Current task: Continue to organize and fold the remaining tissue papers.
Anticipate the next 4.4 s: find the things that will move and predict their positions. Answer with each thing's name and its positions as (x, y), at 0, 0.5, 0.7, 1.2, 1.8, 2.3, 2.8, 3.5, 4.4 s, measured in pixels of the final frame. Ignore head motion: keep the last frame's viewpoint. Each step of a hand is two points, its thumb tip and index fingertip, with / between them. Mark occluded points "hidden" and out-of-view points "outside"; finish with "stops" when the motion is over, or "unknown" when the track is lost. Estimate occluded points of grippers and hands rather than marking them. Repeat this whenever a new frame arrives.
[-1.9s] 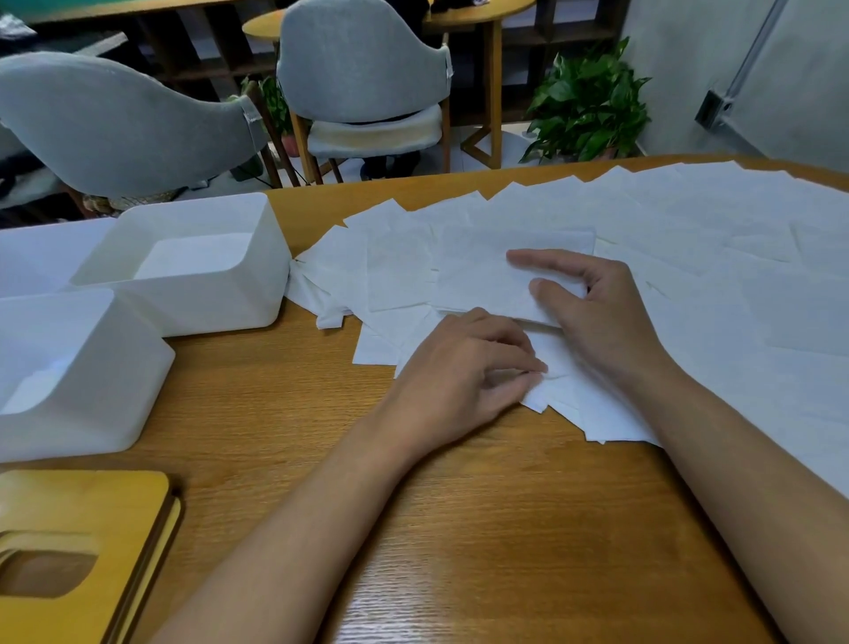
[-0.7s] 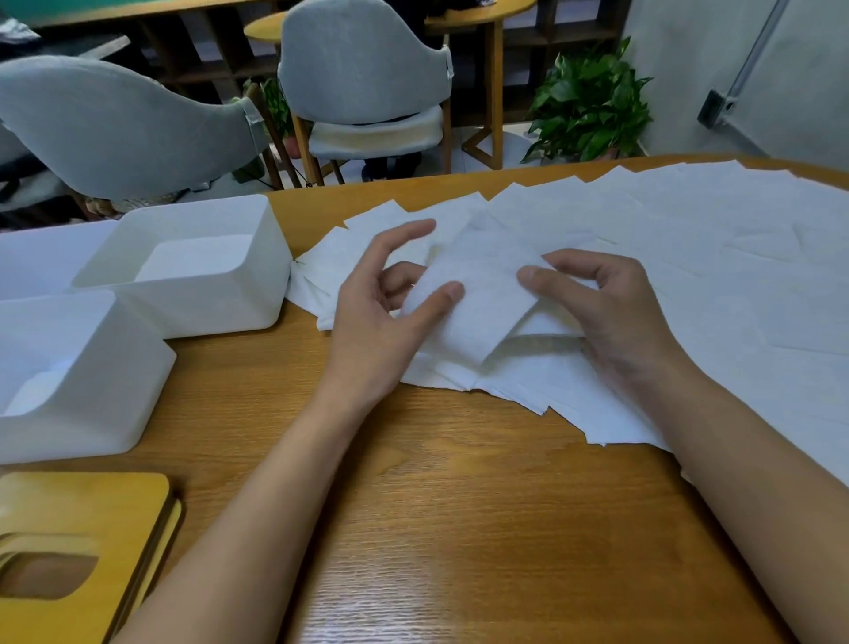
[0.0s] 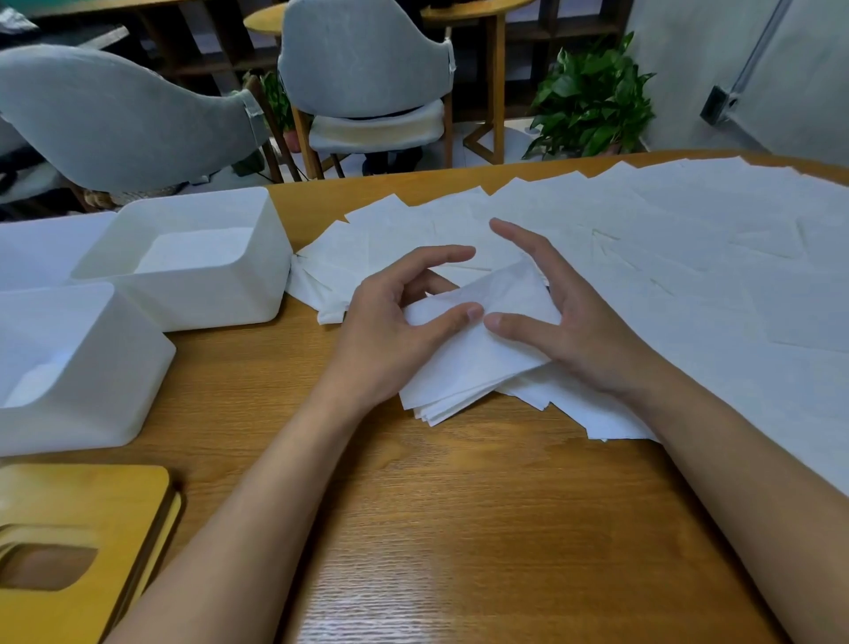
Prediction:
stack of white tissues: (475, 348) (489, 305) (498, 278) (491, 300) (489, 292) (532, 262) (537, 243) (481, 299) (497, 283)
white tissue sheet: (475, 332) (488, 297) hidden hidden hidden hidden hidden hidden hidden
white tissue sheet: hidden hidden hidden hidden hidden (470, 336) (471, 310) (481, 299) hidden
left hand: (478, 304)/(470, 254) (463, 282)/(442, 240) (453, 272)/(443, 244) (453, 267)/(427, 212) (451, 275)/(414, 216) (479, 346)/(475, 338) (421, 284)/(431, 263) (442, 277)/(423, 250) (367, 317)/(360, 263)
right hand: (483, 316)/(488, 224) (520, 283)/(531, 202) (524, 266)/(568, 180) (499, 288)/(553, 188) (510, 296)/(492, 273) (551, 270)/(534, 242) (549, 242)/(523, 246) (497, 295)/(522, 200) (518, 292)/(489, 274)

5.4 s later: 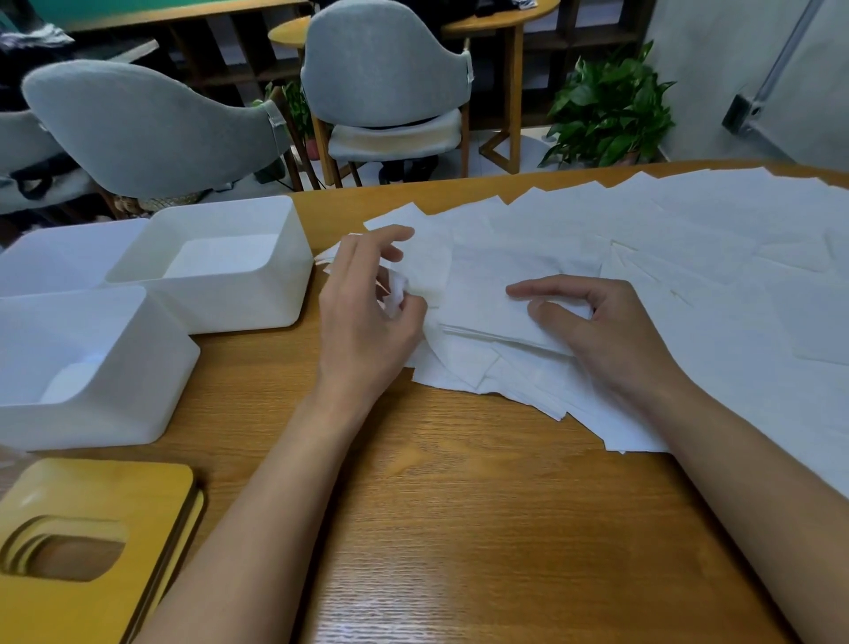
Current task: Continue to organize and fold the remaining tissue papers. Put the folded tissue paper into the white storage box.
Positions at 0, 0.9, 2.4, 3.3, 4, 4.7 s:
stack of white tissues: (517, 296) (538, 297) (490, 326) (495, 302) (240, 232) (206, 245)
crumpled white tissue: (393, 291) (485, 334) (487, 321) hidden hidden hidden
left hand: (406, 294)/(406, 235) (470, 299)/(462, 268) (458, 292)/(460, 286) (460, 299)/(444, 238) (207, 244)/(194, 194) (169, 250)/(176, 226)
right hand: (534, 302)/(511, 291) (517, 297)/(515, 291) (508, 308)/(521, 218) (525, 307)/(510, 268) (287, 237)/(284, 181) (241, 258)/(246, 221)

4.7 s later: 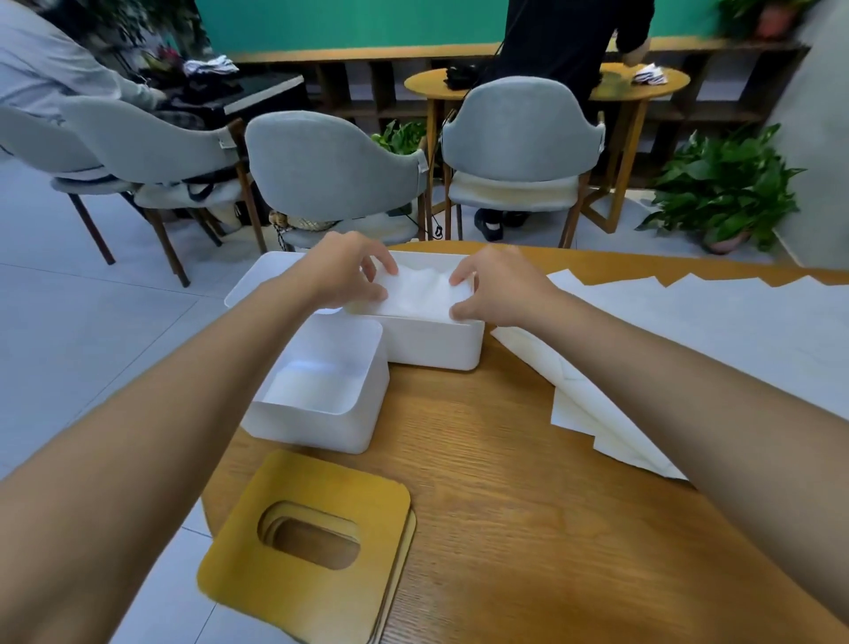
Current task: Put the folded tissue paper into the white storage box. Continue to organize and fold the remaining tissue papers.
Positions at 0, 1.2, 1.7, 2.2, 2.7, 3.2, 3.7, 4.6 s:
stack of white tissues: hidden hidden (635, 387) (662, 381) (703, 380) (775, 368) (774, 361) (805, 370)
white tissue sheet: hidden hidden hidden hidden hidden hidden (660, 403) (731, 372)
left hand: (388, 291)/(394, 271) (598, 367)/(599, 332) (608, 377)/(610, 358) (625, 372)/(640, 367) (652, 371)/(637, 317) (677, 401)/(663, 358) (672, 395)/(675, 390) (704, 392)/(696, 348)
right hand: (448, 308)/(450, 275) (637, 376)/(632, 345) (656, 407)/(660, 358) (662, 410)/(679, 349) (742, 400)/(763, 373) (778, 391)/(766, 365) (793, 384)/(770, 355) (773, 383)/(768, 380)

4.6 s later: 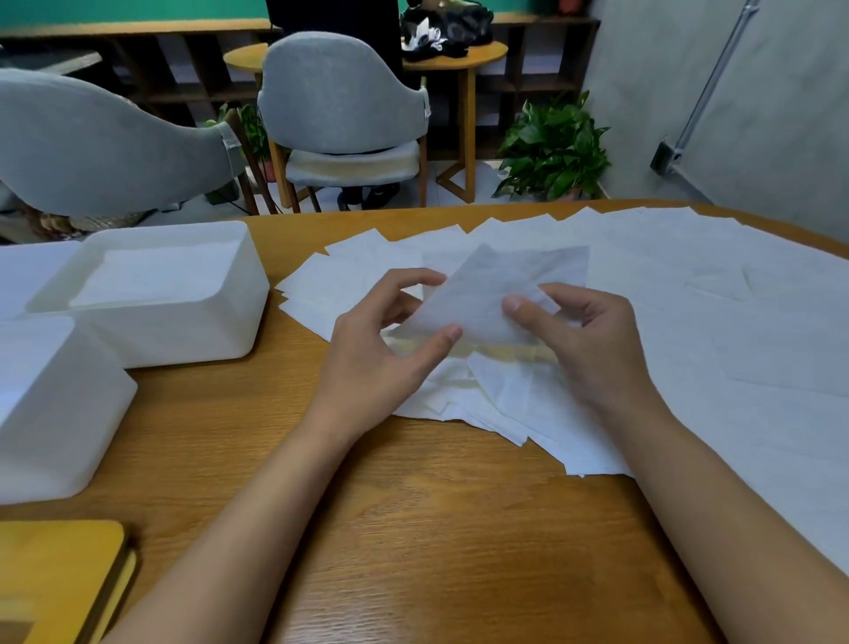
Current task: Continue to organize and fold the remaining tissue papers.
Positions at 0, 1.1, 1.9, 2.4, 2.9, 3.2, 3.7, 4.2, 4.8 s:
stack of white tissues: (531, 281) (482, 314) (503, 293) (510, 287) (489, 339) (484, 338) (470, 344) (459, 347) (469, 340)
white tissue sheet: hidden hidden (436, 344) (464, 318) (455, 327) (453, 325) (453, 328) (456, 344) hidden
left hand: (454, 325)/(439, 279) (438, 311)/(402, 252) (434, 340)/(436, 341) (454, 333)/(450, 298) (436, 321)/(425, 302) (434, 319)/(421, 301) (426, 304)/(424, 298) (434, 316)/(433, 305) (440, 311)/(426, 274)
right hand: (512, 301)/(509, 300) (511, 319)/(488, 298) (517, 316)/(504, 279) (506, 312)/(503, 307) (500, 320)/(495, 305) (502, 308)/(490, 291) (528, 294)/(496, 270) (485, 322)/(490, 264) (505, 325)/(484, 322)

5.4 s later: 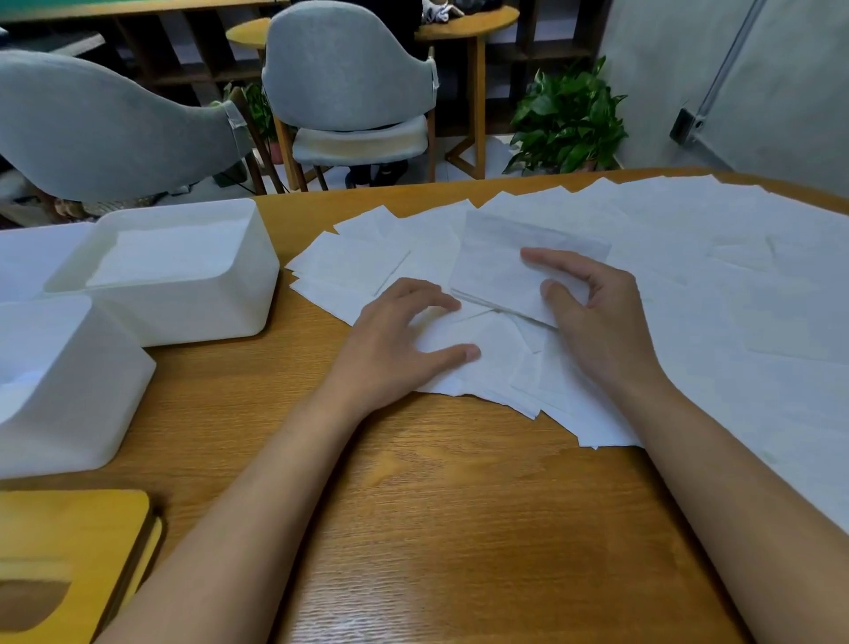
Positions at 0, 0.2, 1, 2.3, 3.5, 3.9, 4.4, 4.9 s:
stack of white tissues: (524, 267) (524, 266) (526, 296) (463, 350) (510, 284) (506, 288) (501, 295) (502, 337)
white tissue sheet: (444, 339) (441, 324) (472, 288) (463, 347) hidden hidden hidden hidden
white tissue sheet: hidden hidden hidden hidden (369, 285) (378, 290) (423, 274) (456, 330)
left hand: (474, 349)/(459, 305) (460, 324)/(449, 293) (459, 295)/(444, 246) (466, 319)/(460, 266) (397, 295)/(378, 258) (400, 297)/(381, 274) (408, 283)/(418, 260) (482, 322)/(486, 302)
right hand: (550, 285)/(524, 250) (548, 285)/(523, 249) (499, 292)/(496, 294) (471, 329)/(462, 275) (539, 288)/(511, 271) (536, 292)/(506, 277) (514, 281)/(498, 283) (510, 292)/(500, 309)

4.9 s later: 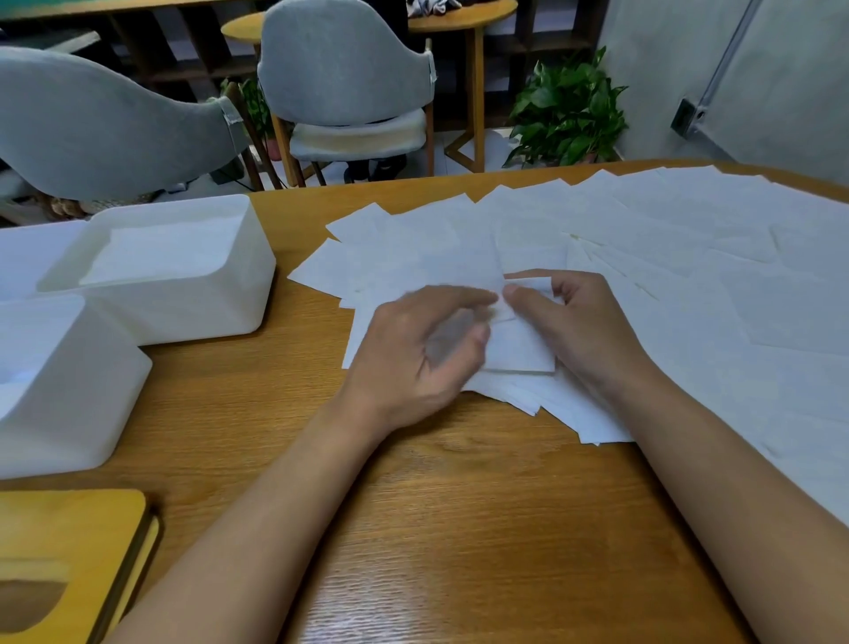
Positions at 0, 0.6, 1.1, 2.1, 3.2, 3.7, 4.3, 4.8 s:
stack of white tissues: (501, 332) (484, 338) (484, 346) (465, 358) (467, 314) (504, 273) (520, 270) (527, 265)
white tissue sheet: (454, 325) (448, 307) (474, 338) (461, 360) hidden hidden hidden hidden
left hand: (480, 317)/(484, 297) (438, 275)/(437, 270) (475, 306)/(466, 285) (474, 320)/(462, 292) (452, 284)/(436, 253) (415, 274)/(399, 238) (462, 328)/(424, 311) (429, 302)/(421, 300)
right hand: (508, 286)/(499, 304) (519, 284)/(491, 302) (519, 280)/(483, 305) (495, 291)/(457, 309) (492, 301)/(510, 207) (531, 284)/(504, 256) (547, 281)/(522, 252) (550, 279)/(525, 249)

